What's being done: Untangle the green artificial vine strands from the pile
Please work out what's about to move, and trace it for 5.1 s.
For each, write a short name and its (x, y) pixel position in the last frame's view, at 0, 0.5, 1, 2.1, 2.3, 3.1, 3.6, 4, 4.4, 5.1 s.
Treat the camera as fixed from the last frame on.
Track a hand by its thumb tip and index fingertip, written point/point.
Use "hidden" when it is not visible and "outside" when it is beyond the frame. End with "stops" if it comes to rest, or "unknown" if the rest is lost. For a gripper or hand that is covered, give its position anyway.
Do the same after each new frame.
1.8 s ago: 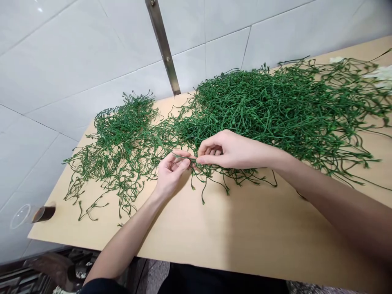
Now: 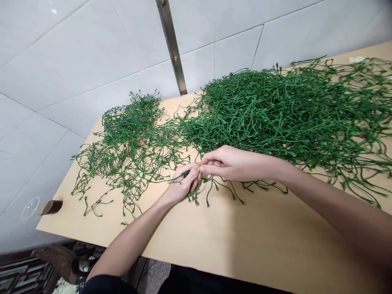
small bunch of green artificial vine strands: (193, 172) (188, 177) (189, 178) (195, 168) (195, 170) (197, 167) (196, 171) (194, 181) (189, 175) (193, 176)
left hand: (201, 164)/(197, 184) (199, 170)/(196, 191) (204, 182)/(182, 187) (194, 160)/(194, 169) (194, 160)/(196, 172) (193, 162)/(197, 173) (199, 163)/(197, 184) (198, 182)/(188, 193) (201, 177)/(175, 186) (190, 156)/(194, 155)
right hand: (199, 173)/(206, 179) (190, 177)/(204, 191) (193, 194)/(217, 174) (202, 173)/(209, 178) (204, 179)/(209, 177) (204, 174)/(205, 171) (200, 176)/(202, 183) (191, 193)/(215, 188) (197, 186)/(225, 161) (216, 128)/(214, 119)

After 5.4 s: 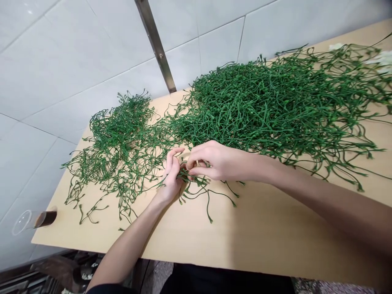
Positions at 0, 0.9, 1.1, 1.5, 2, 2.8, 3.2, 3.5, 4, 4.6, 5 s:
small bunch of green artificial vine strands: (184, 172) (182, 165) (183, 163) (183, 162) (183, 164) (183, 164) (184, 164) (184, 163) (182, 174) (174, 166) (177, 159)
left hand: (178, 156)/(183, 151) (180, 157)/(180, 159) (182, 157)/(182, 161) (183, 159)/(184, 166) (192, 164)/(192, 165) (190, 163)/(187, 176) (191, 163)/(188, 175) (186, 162)/(184, 179) (204, 190)/(171, 186) (169, 152)/(180, 165) (184, 160)/(183, 155)
right hand: (191, 173)/(193, 179) (190, 165)/(195, 171) (188, 160)/(196, 169) (188, 164)/(192, 168) (191, 163)/(197, 169) (193, 172)/(188, 168) (199, 163)/(191, 167) (191, 165)/(201, 177) (190, 207)/(204, 180) (202, 123)/(202, 91) (186, 162)/(187, 165)

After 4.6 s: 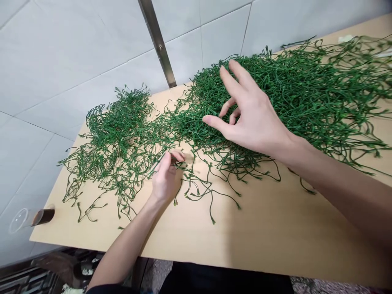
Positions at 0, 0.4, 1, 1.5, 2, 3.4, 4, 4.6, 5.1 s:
small bunch of green artificial vine strands: (175, 164) (177, 157) (178, 160) (179, 160) (183, 162) (184, 166) (176, 179) (174, 170) (177, 172)
left hand: (169, 149)/(181, 163) (185, 158)/(184, 152) (190, 161)/(181, 153) (192, 163)/(181, 159) (196, 167)/(184, 164) (197, 164)/(193, 181) (197, 181)/(172, 190) (166, 153)/(181, 145) (164, 164)/(182, 144)
right hand: (205, 119)/(205, 84) (188, 160)/(188, 163) (191, 169)/(193, 162) (193, 165)/(189, 152) (193, 172)/(194, 167) (197, 164)/(202, 173) (187, 197)/(218, 166) (202, 133)/(197, 96) (189, 176)/(193, 183)

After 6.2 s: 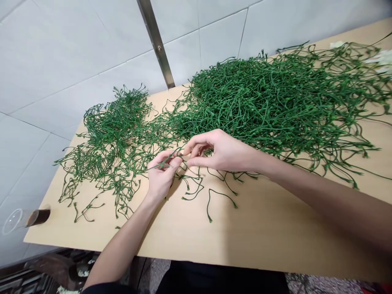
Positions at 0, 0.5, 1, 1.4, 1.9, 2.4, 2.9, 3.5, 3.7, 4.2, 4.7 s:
small bunch of green artificial vine strands: (175, 158) (180, 170) (179, 173) (180, 175) (182, 176) (181, 176) (185, 174) (187, 163) (185, 164) (185, 163) (177, 161)
left hand: (181, 158)/(177, 154) (187, 161)/(182, 162) (191, 165)/(182, 164) (195, 168)/(184, 165) (199, 172)/(187, 169) (199, 169)/(184, 172) (200, 172)/(185, 168) (187, 157)/(191, 184) (185, 156)/(189, 182) (184, 157)/(184, 173) (176, 153)/(178, 169)
right hand: (190, 164)/(184, 160) (186, 165)/(184, 163) (192, 170)/(187, 171) (189, 172)/(189, 169) (192, 175)/(191, 172) (195, 169)/(189, 172) (196, 163)/(196, 172) (194, 165)/(197, 175) (188, 163)/(195, 178) (191, 181)/(187, 173) (182, 166)/(182, 161)

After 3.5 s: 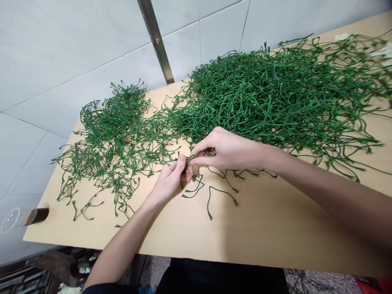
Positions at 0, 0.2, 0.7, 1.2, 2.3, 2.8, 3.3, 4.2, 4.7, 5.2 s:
small bunch of green artificial vine strands: (187, 160) (185, 161) (185, 160) (177, 158) (181, 161) (181, 161) (181, 164) (181, 164) (180, 164) (172, 163)
left hand: (187, 154)/(191, 181) (185, 153)/(189, 180) (184, 154)/(184, 171) (176, 150)/(178, 167) (183, 151)/(182, 165) (183, 152)/(184, 160) (181, 152)/(183, 161) (182, 152)/(183, 161) (187, 158)/(178, 182) (178, 150)/(178, 173)
right hand: (195, 162)/(198, 172) (188, 160)/(196, 175) (192, 178)/(187, 170) (182, 163)/(182, 158) (189, 165)/(183, 159) (187, 165)/(176, 155) (188, 166)/(186, 168) (201, 161)/(192, 169) (181, 187)/(191, 177) (187, 170)/(211, 165)

